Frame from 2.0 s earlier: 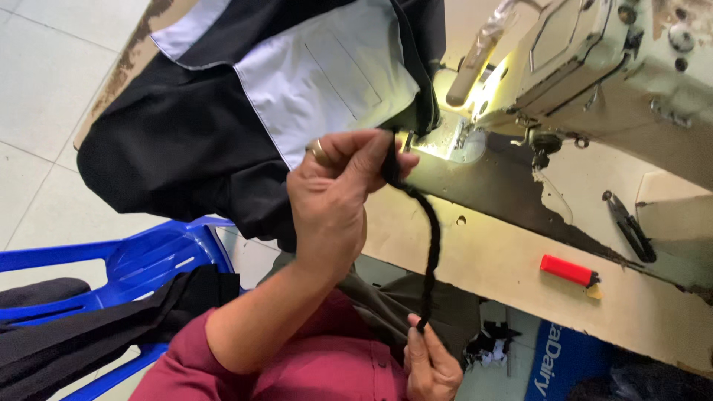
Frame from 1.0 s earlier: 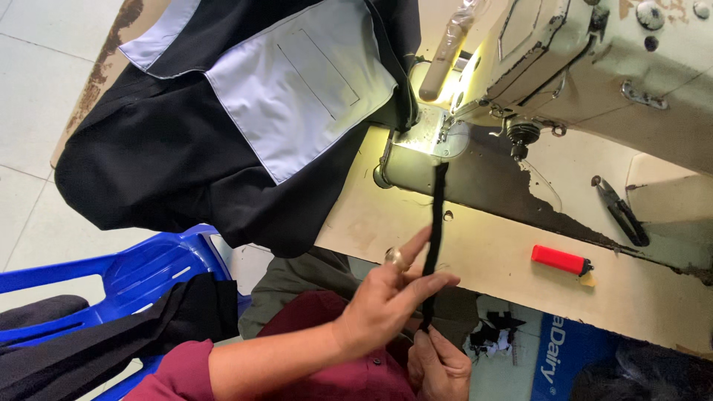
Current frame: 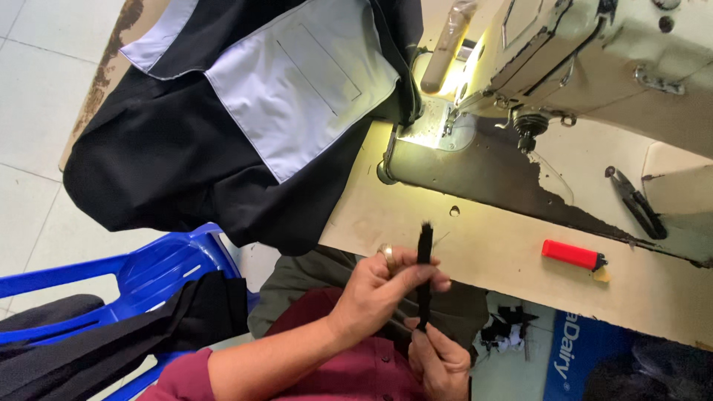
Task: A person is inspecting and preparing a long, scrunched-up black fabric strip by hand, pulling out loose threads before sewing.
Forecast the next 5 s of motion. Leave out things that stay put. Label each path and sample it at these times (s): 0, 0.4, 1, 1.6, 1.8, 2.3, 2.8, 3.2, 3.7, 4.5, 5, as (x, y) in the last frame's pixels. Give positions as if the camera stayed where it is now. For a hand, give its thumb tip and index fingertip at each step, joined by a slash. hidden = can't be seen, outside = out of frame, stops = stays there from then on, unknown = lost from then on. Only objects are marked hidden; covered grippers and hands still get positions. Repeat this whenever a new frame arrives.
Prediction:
black fabric strip: (423, 292) (427, 295) (426, 302) (426, 243) (429, 222) (423, 212) (424, 221) (427, 232) stops
left hand: (429, 268)/(436, 265) (430, 259)/(439, 241) (436, 257)/(420, 258) (438, 187)/(439, 169) (437, 156)/(422, 167) (414, 142)/(426, 148) (415, 145)/(431, 148) (424, 150)/(441, 150) (429, 150)/(433, 155) (429, 171)/(423, 174) (434, 175)/(417, 169)
right hand: (417, 333)/(406, 321) (425, 344)/(416, 327) (429, 356)/(419, 361) (426, 301)/(408, 290) (431, 283)/(412, 270) (425, 272)/(406, 261) (427, 282)/(406, 273) (433, 293)/(415, 287) (419, 297)/(401, 291) (415, 291)/(399, 279) (412, 290)/(404, 272)

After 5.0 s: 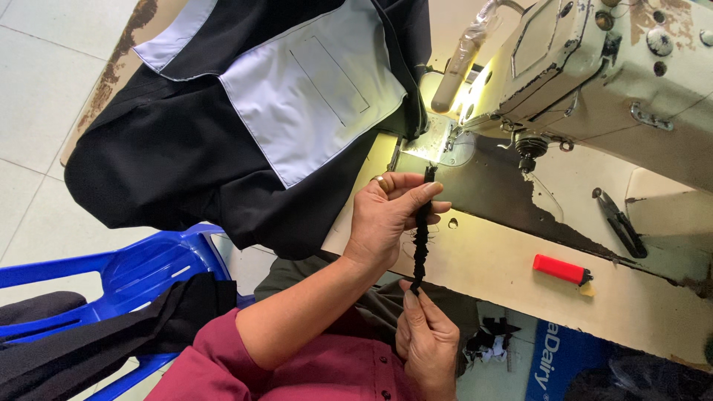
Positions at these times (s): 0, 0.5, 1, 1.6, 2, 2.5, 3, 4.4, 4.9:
left hand: (438, 188)/(421, 181) (431, 183)/(420, 183) (436, 185)/(422, 181) (434, 186)/(428, 185) (436, 188)/(422, 191) (433, 187)/(424, 190) (433, 180)/(425, 178) (432, 180)/(417, 178) (425, 178)/(418, 179)
right hand: (408, 297)/(400, 280) (407, 296)/(407, 276) (410, 299)/(415, 281) (414, 302)/(424, 285) (415, 303)/(425, 287) (417, 304)/(431, 288) (410, 297)/(405, 280) (409, 303)/(401, 287) (409, 304)/(399, 287)

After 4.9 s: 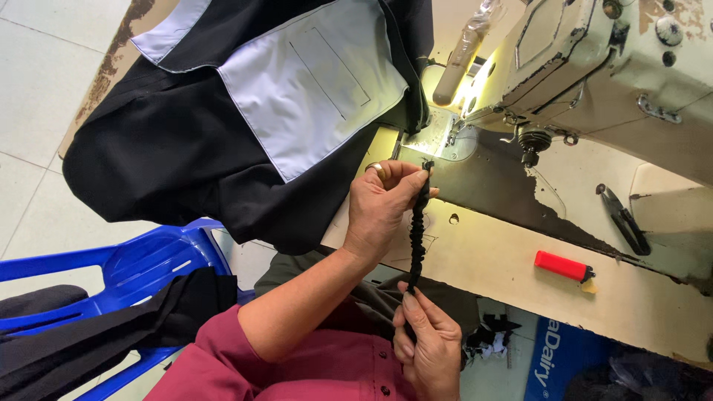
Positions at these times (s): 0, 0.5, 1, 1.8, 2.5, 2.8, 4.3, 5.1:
black fabric strip: (417, 239) (419, 239) (421, 240) (417, 240) (427, 247) (425, 246) (467, 241) (383, 270)
left hand: (426, 172)/(419, 173) (423, 167)/(425, 174) (417, 163)/(421, 167) (426, 170)/(428, 179) (427, 170)/(423, 176) (423, 179)/(414, 175) (407, 172)/(421, 144) (288, 283)/(291, 281)
right hand: (409, 299)/(399, 282) (409, 298)/(401, 281) (410, 301)/(402, 284) (410, 301)/(405, 284) (426, 303)/(431, 288) (424, 300)/(430, 286) (478, 309)/(490, 295) (449, 269)/(425, 260)

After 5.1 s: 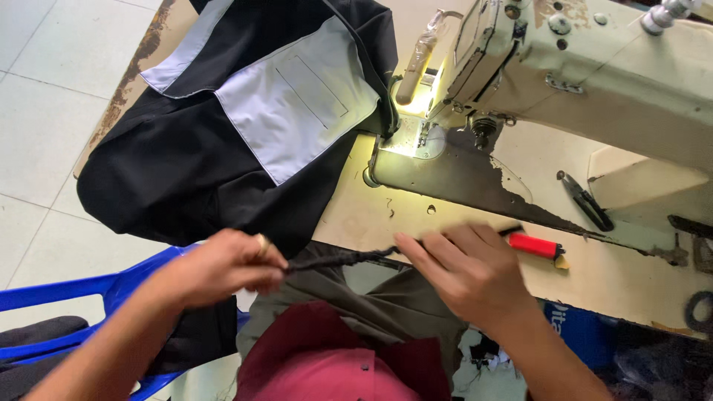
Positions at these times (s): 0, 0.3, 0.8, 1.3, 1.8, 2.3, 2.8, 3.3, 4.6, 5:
black fabric strip: (368, 256) (391, 222) (401, 239) (409, 227) (415, 226) (412, 236) (412, 239) (409, 238) (400, 230) (401, 228)
left hand: (282, 279)/(286, 279) (330, 309)/(333, 315) (368, 311)/(363, 312) (379, 299)/(373, 300) (386, 301)/(380, 295) (375, 310)/(379, 311) (381, 303)/(390, 318) (370, 312)/(370, 331) (361, 297)/(364, 330) (351, 319)/(366, 338)
right hand: (422, 243)/(402, 238) (443, 222)/(455, 198) (445, 166)/(421, 176) (454, 134)/(422, 168) (455, 131)/(431, 142) (460, 144)/(442, 156) (460, 149)/(444, 158) (461, 150)/(446, 159) (456, 146)/(441, 155) (458, 149)/(442, 155)

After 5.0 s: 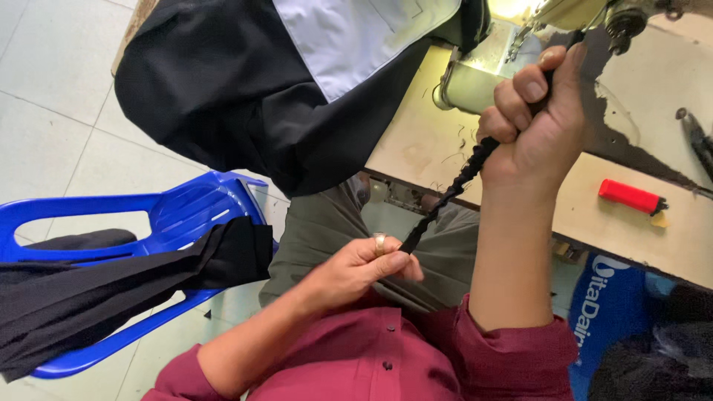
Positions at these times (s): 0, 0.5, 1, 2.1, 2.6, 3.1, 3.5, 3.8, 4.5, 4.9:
black fabric strip: (479, 158) (477, 154) (472, 173) (520, 192) (511, 193) (520, 180) (510, 223) (511, 229) (505, 325) (509, 336)
thin metal loop turner rod: hidden hidden hidden hidden hidden hidden (554, 131) (555, 130) (537, 177) (547, 174)
left hand: (405, 256)/(418, 277) (425, 222)/(420, 258) (405, 283)/(388, 302) (561, 187)/(563, 223) (552, 207)/(548, 251) (557, 203)/(561, 240) (550, 232)/(548, 273) (551, 233)/(555, 270) (542, 241)/(547, 283) (546, 248)/(556, 290)
right hand: (579, 52)/(550, 63) (573, 55)/(545, 63) (575, 61)/(544, 69) (484, 311)/(474, 334) (486, 331)/(468, 314) (493, 325)/(471, 348) (483, 354)/(469, 327) (491, 338)/(478, 359) (489, 346)/(483, 328) (479, 346)/(475, 349)

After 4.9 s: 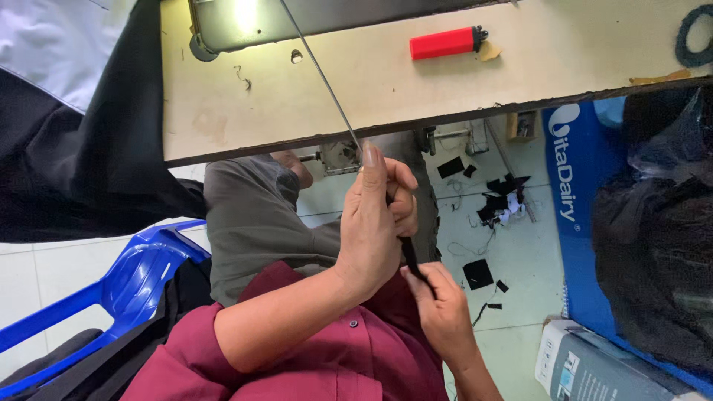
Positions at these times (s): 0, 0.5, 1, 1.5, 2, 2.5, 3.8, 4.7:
black fabric strip: (409, 254) (416, 249) (414, 258) (336, 257) (279, 240) (177, 119) (263, 78) (166, 41)
thin metal loop turner rod: (323, 76) (316, 57) (305, 53) (280, 86) (251, 101) (336, 15) (530, 28) (530, 28)
left hand: (366, 152)/(408, 188) (354, 133)/(384, 153) (355, 151)/(377, 170) (294, 182)/(314, 190) (242, 186)/(252, 200) (171, 132)/(189, 124) outside outside
right hand: (407, 275)/(408, 279) (456, 332)/(459, 343) (449, 317)/(437, 338) (273, 76)/(288, 55) (226, 49)/(227, 63) outside (315, 166)/(314, 120) (206, 78)/(214, 118)

